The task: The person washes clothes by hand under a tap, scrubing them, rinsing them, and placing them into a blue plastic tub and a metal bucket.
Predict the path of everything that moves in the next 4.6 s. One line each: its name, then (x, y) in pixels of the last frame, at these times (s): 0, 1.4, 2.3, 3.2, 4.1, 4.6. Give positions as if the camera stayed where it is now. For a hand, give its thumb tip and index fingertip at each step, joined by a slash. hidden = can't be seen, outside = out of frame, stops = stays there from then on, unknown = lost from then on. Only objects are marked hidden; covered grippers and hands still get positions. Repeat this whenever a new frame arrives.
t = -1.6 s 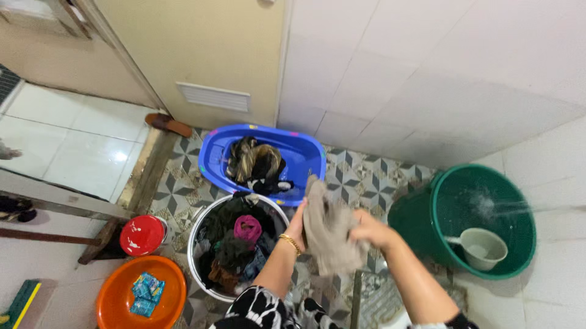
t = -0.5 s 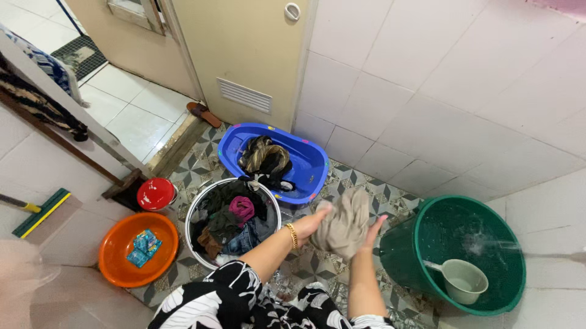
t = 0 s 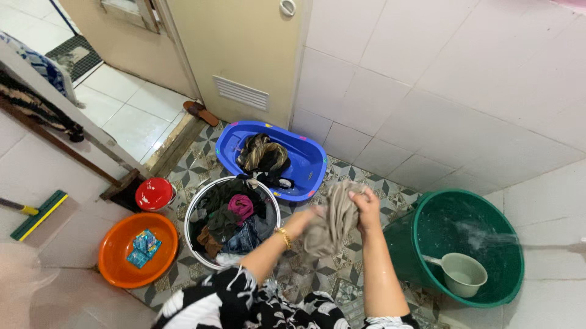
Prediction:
beige garment: (331, 224) (327, 237) (265, 226) (222, 205) stops
left hand: (322, 208)/(324, 215) (340, 278)/(348, 268) (253, 192)/(248, 183) (180, 203)/(178, 195) (232, 175)/(233, 172) (244, 185)/(245, 182)
right hand: (350, 193)/(351, 188) (319, 220)/(320, 223) (271, 211)/(267, 195) (238, 194)/(239, 188) (279, 198)/(282, 194) (283, 193)/(290, 182)

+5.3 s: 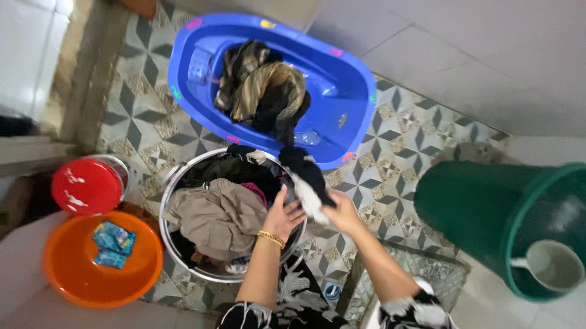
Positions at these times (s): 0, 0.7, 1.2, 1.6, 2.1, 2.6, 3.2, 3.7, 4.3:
black and white garment: (308, 183) outside (464, 325) outside outside outside outside outside outside
left hand: (284, 188)/(294, 190) outside outside (426, 325)/(420, 302) (446, 323)/(443, 315) outside outside outside outside
right hand: (322, 208)/(322, 190) outside/(495, 324) (475, 310)/(475, 282) outside outside outside outside outside/(482, 315) outside

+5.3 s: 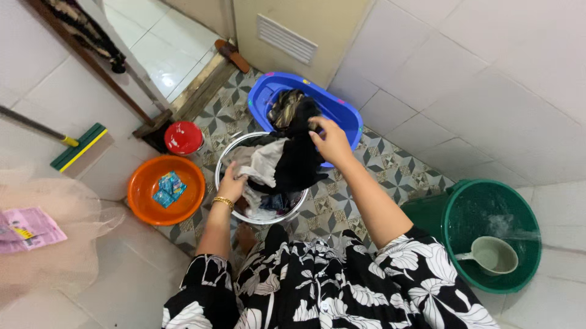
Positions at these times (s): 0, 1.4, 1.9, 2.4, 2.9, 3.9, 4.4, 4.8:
black and white garment: (279, 163) outside stops
brown and black striped cloth: (299, 111) (299, 111) (297, 112) (285, 103) (230, 221) outside outside outside
left hand: (245, 177)/(233, 163) (274, 142)/(274, 137) (263, 152)/(262, 150) (250, 138)/(249, 142) (245, 247)/(219, 234) outside outside outside
right hand: (313, 134)/(317, 118) (302, 139)/(317, 139) (313, 118)/(311, 117) (303, 106)/(286, 98) (246, 195)/(223, 200) outside outside outside

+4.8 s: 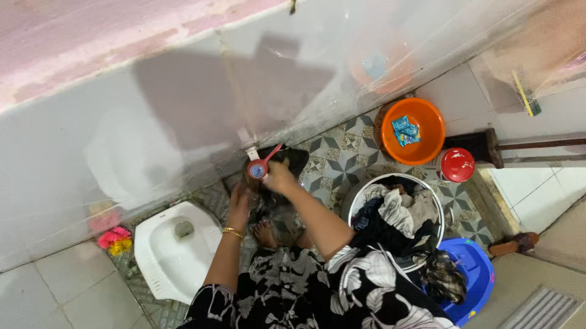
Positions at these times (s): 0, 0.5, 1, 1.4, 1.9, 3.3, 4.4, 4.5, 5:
brown and black striped cloth: (275, 174) (278, 175) (284, 187) (263, 191) (272, 180) (260, 177) (258, 194) (262, 188) (274, 180)
left hand: (248, 189)/(240, 178) (271, 158)/(264, 152) (276, 201)/(281, 192) (237, 204)/(232, 194) (230, 198)/(244, 191) (213, 191)/(243, 195) (224, 181)/(251, 180) (227, 177)/(253, 179) (257, 179)/(270, 174)
right hand: (258, 171)/(266, 166) (277, 194)/(286, 171) (284, 210)/(286, 193) (258, 190)/(258, 173) (252, 175)/(262, 163) (247, 189)/(250, 187) (270, 203)/(268, 196) (265, 204)/(262, 199) (288, 182)/(287, 174)

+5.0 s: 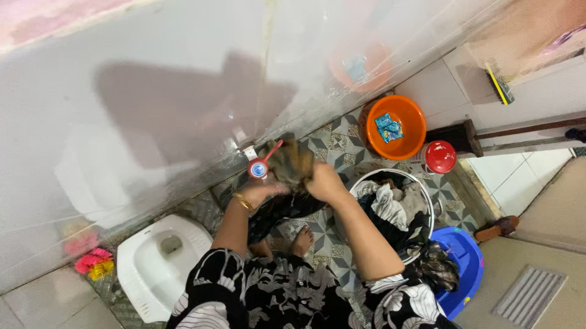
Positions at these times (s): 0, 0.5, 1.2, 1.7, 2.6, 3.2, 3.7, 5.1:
brown and black striped cloth: (288, 178) (282, 174) (249, 177) (263, 176) (295, 186) (272, 208) (247, 188) (277, 217)
left hand: (271, 177)/(282, 172) (274, 156)/(273, 150) (234, 189)/(262, 182) (255, 161)/(277, 155) (270, 177)/(283, 172) (278, 242)/(274, 229) (271, 194)/(256, 178) (268, 231)/(275, 233)
right hand: (307, 179)/(305, 171) (306, 174)/(291, 176) (240, 176)/(257, 164) (267, 197)/(269, 169) (341, 180)/(326, 189) (270, 188)/(278, 173) (255, 192)/(261, 166) (296, 178)/(289, 174)

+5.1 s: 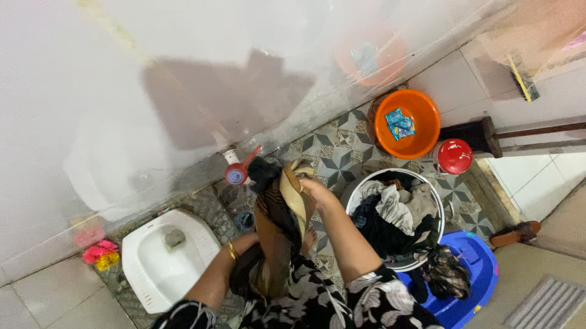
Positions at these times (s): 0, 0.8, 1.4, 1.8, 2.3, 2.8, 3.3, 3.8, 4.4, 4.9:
brown and black striped cloth: (277, 219) (266, 225) (252, 212) (276, 183) (258, 203) (289, 195) (316, 181) (308, 201) (367, 207) (471, 254)
left hand: (268, 234)/(275, 235) (257, 233)/(262, 222) (252, 207)/(270, 209) (251, 163)/(247, 162) (249, 225)/(261, 216) (247, 184)/(257, 172) (331, 210)/(333, 180) (336, 239)/(344, 220) (386, 204)/(389, 189) (497, 228)/(484, 217)
right hand: (295, 181)/(289, 176) (271, 188)/(266, 176) (237, 217)/(237, 193) (284, 217)/(287, 198) (237, 189)/(243, 176) (331, 194)/(332, 192) (309, 145)/(313, 147) (297, 169)/(303, 165) (375, 228)/(389, 206) (498, 272)/(499, 270)

